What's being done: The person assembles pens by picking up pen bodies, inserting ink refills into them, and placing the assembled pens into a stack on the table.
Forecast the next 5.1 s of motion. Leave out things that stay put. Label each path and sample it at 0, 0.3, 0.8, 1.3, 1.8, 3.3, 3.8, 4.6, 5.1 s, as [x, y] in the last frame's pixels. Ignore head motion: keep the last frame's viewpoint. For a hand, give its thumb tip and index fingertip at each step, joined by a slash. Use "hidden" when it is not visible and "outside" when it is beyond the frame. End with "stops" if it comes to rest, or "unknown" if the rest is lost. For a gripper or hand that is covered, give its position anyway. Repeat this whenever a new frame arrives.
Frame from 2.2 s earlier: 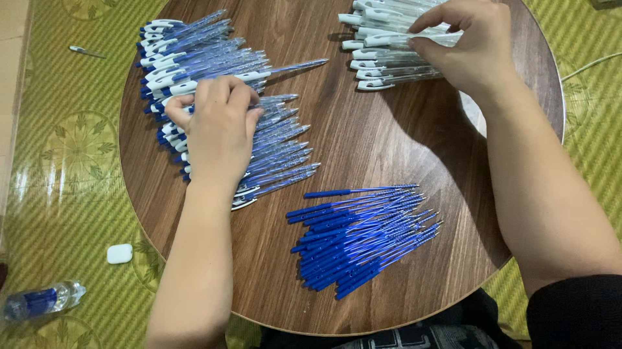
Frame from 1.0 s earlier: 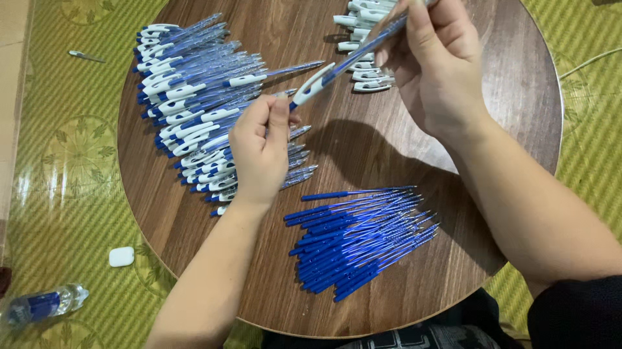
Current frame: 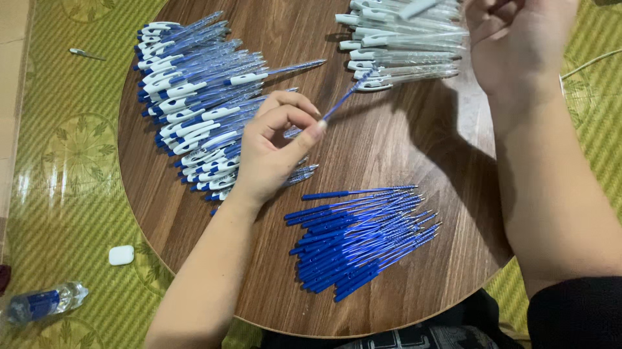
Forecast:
clear pen barrel with white clip: [428, 5] [409, 16] [401, 36] hidden hidden hidden hidden hidden hidden
blue ink refill: [340, 102] [364, 162] [353, 177] [335, 193] [356, 194] hidden hidden hidden hidden
clear pen barrel with white clip: hidden hidden hidden hidden hidden [328, 124] [348, 63] [375, 37] [382, 54]
blue ink refill: hidden hidden hidden hidden hidden [328, 124] [342, 67] [306, 81] [317, 119]
left hand: [322, 126]/[317, 132] [354, 172]/[340, 174] [319, 141]/[317, 141] [289, 132]/[293, 128] [318, 196]/[315, 194] [274, 105]/[278, 108] [290, 107]/[290, 101] [255, 98]/[272, 115] [321, 129]/[322, 115]
right hand: outside outside/[458, 2] unknown

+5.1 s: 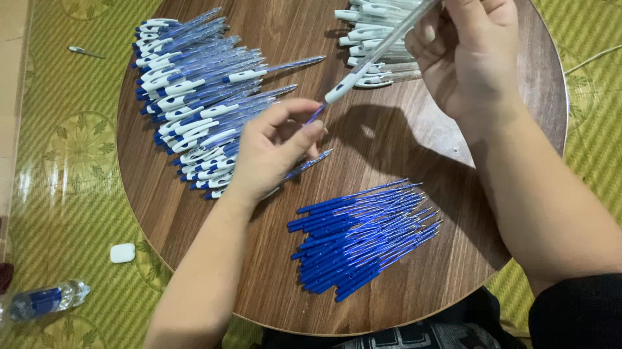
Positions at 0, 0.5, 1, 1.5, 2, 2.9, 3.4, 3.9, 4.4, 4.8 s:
clear pen barrel with white clip: [381, 50] [400, 5] [407, 30] hidden hidden hidden hidden hidden hidden hidden
blue ink refill: [315, 116] [334, 111] [360, 172] [348, 176] [348, 176] [348, 176] [348, 176] [348, 176] hidden hidden
clear pen barrel with white clip: [301, 169] [301, 169] [295, 172] [289, 175] [356, 68] [340, 57] [383, 56] [390, 32] [395, 14] hidden
blue ink refill: [301, 169] [301, 169] [295, 172] [289, 175] [354, 71] [329, 63] [324, 117] [348, 136] [368, 188] [346, 182]
left hand: [320, 126]/[321, 113] [323, 126]/[319, 127] [358, 177]/[353, 169] [269, 95]/[281, 93] [305, 116]/[315, 109] [263, 92]/[279, 123] [327, 125]/[329, 104] [346, 142]/[339, 144] [362, 191]/[356, 191] [268, 102]/[284, 92]
right hand: outside/[459, 25] outside outside/[465, 11] [324, 156]/[324, 142] [402, 7]/[402, 16] [414, 0]/[412, 14] outside/[458, 12] unknown

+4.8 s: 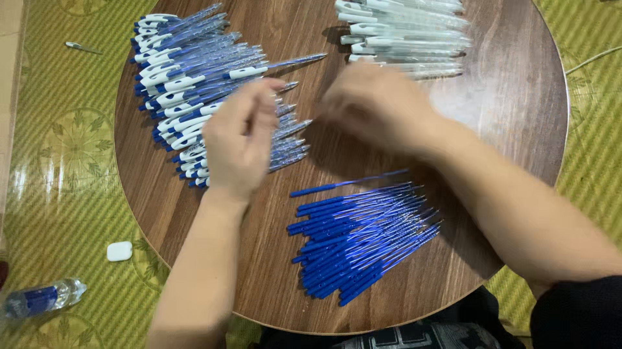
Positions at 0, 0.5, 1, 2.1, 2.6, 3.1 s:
clear pen barrel with white clip: hidden [286, 164] [324, 74] [385, 41] [411, 35] [403, 14]
blue ink refill: hidden [286, 164] [324, 74] [333, 93] [334, 107] [365, 154]
left hand: [269, 100]/[285, 90] [237, 90]/[265, 78] [269, 96]/[288, 95] [279, 100]/[305, 98] [325, 118]/[328, 130] [358, 161]/[352, 165]
right hand: [330, 114]/[323, 112] [323, 153]/[318, 137] [368, 43]/[365, 47] outside/[479, 4] outside outside

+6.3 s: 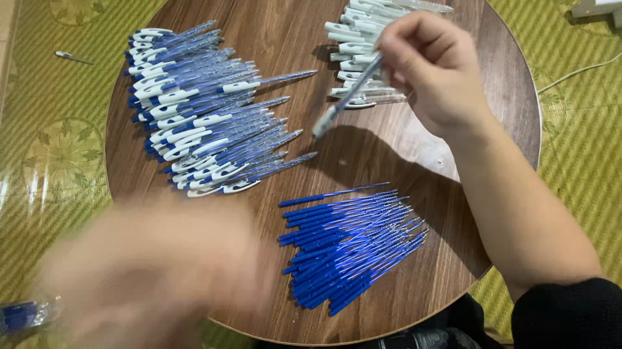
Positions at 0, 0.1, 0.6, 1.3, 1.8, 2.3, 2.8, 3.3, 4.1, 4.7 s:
clear pen barrel with white clip: [352, 92] [354, 83] [355, 82] [395, 59] [437, 34] [395, 73] hidden hidden hidden hidden
blue ink refill: [352, 92] [351, 86] [350, 86] [326, 122] [329, 128] [350, 186] [326, 189] stops
clear pen barrel with white clip: hidden hidden hidden hidden hidden hidden [282, 168] [331, 92] [345, 73] [375, 73]
blue ink refill: hidden hidden hidden hidden hidden hidden [281, 168] [328, 94] [314, 99] [318, 132]
left hand: [261, 181]/[269, 192] [277, 133]/[283, 108] [305, 139]/[319, 131] [288, 133]/[310, 119] [319, 141]/[317, 147] [348, 189]/[336, 187] [234, 111]/[244, 103] [268, 126]/[283, 113] [260, 119]/[276, 146] [316, 138]/[318, 131]
right hand: [382, 47]/[381, 50] [404, 20]/[401, 32] [405, 26]/[390, 43] outside/[451, 29] outside/[494, 19] [414, 79]/[419, 62] [309, 168]/[306, 147] [375, 44]/[382, 54] [409, 16]/[399, 23] outside/[446, 17]

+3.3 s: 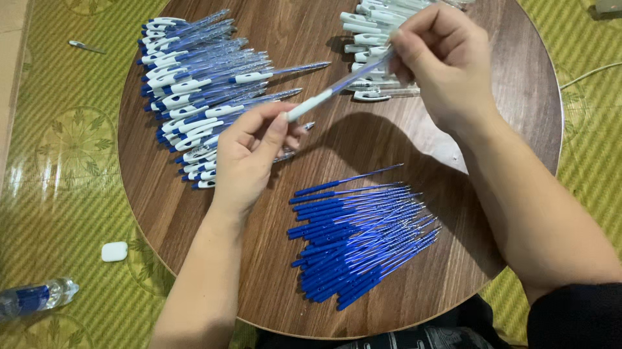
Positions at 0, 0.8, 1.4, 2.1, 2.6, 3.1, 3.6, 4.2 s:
clear pen barrel with white clip: [345, 82] [360, 63] [391, 64] [407, 57] hidden hidden hidden hidden
blue ink refill: [342, 84] [327, 90] [331, 124] [360, 178] [348, 180] stops
clear pen barrel with white clip: [281, 72] [281, 72] [281, 72] [281, 72] [281, 72] [295, 57] [387, 59] [386, 52]
blue ink refill: hidden hidden hidden hidden hidden [295, 57] [380, 62] [347, 74]
left hand: [280, 117]/[295, 104] [272, 109]/[287, 138] [328, 130]/[330, 123] [353, 180]/[351, 179] [315, 129]/[308, 125] [324, 79]/[301, 71] [315, 105]/[320, 89] [277, 98]/[290, 115]
right hand: [392, 34]/[400, 44] [430, 4]/[419, 11] outside/[469, 5] [424, 60]/[439, 48] [417, 56]/[423, 42] [403, 51]/[410, 44] [429, 10]/[408, 44] [438, 12]/[432, 21]

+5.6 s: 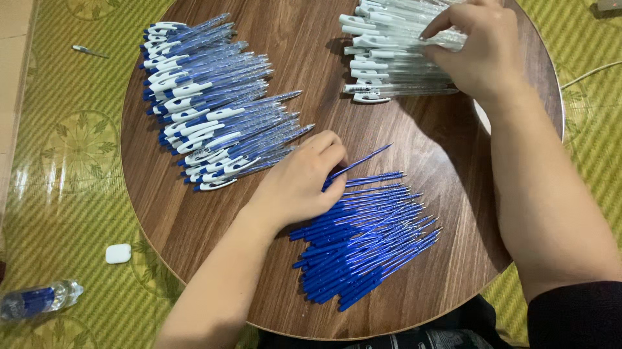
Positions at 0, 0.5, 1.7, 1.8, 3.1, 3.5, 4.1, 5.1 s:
blue ink refill: [352, 165] [359, 185] hidden hidden hidden hidden hidden hidden
clear pen barrel with white clip: hidden hidden [306, 123] [323, 98] [393, 53] [417, 22] [406, 71] hidden
blue ink refill: hidden hidden [306, 123] [323, 98] [327, 114] [350, 155] [355, 184] hidden
left hand: [345, 176]/[337, 172] [329, 189]/[338, 190] [252, 103]/[258, 91] [268, 109]/[281, 102] [318, 125]/[321, 110] [344, 165]/[334, 169] [339, 168]/[324, 166] [324, 142]/[307, 120]
right hand: [423, 50]/[427, 35] [421, 52]/[425, 36] [338, 93]/[341, 96] [360, 62]/[367, 68] outside/[467, 15] [470, 7]/[480, 14] [426, 72]/[432, 50] [355, 87]/[350, 90]

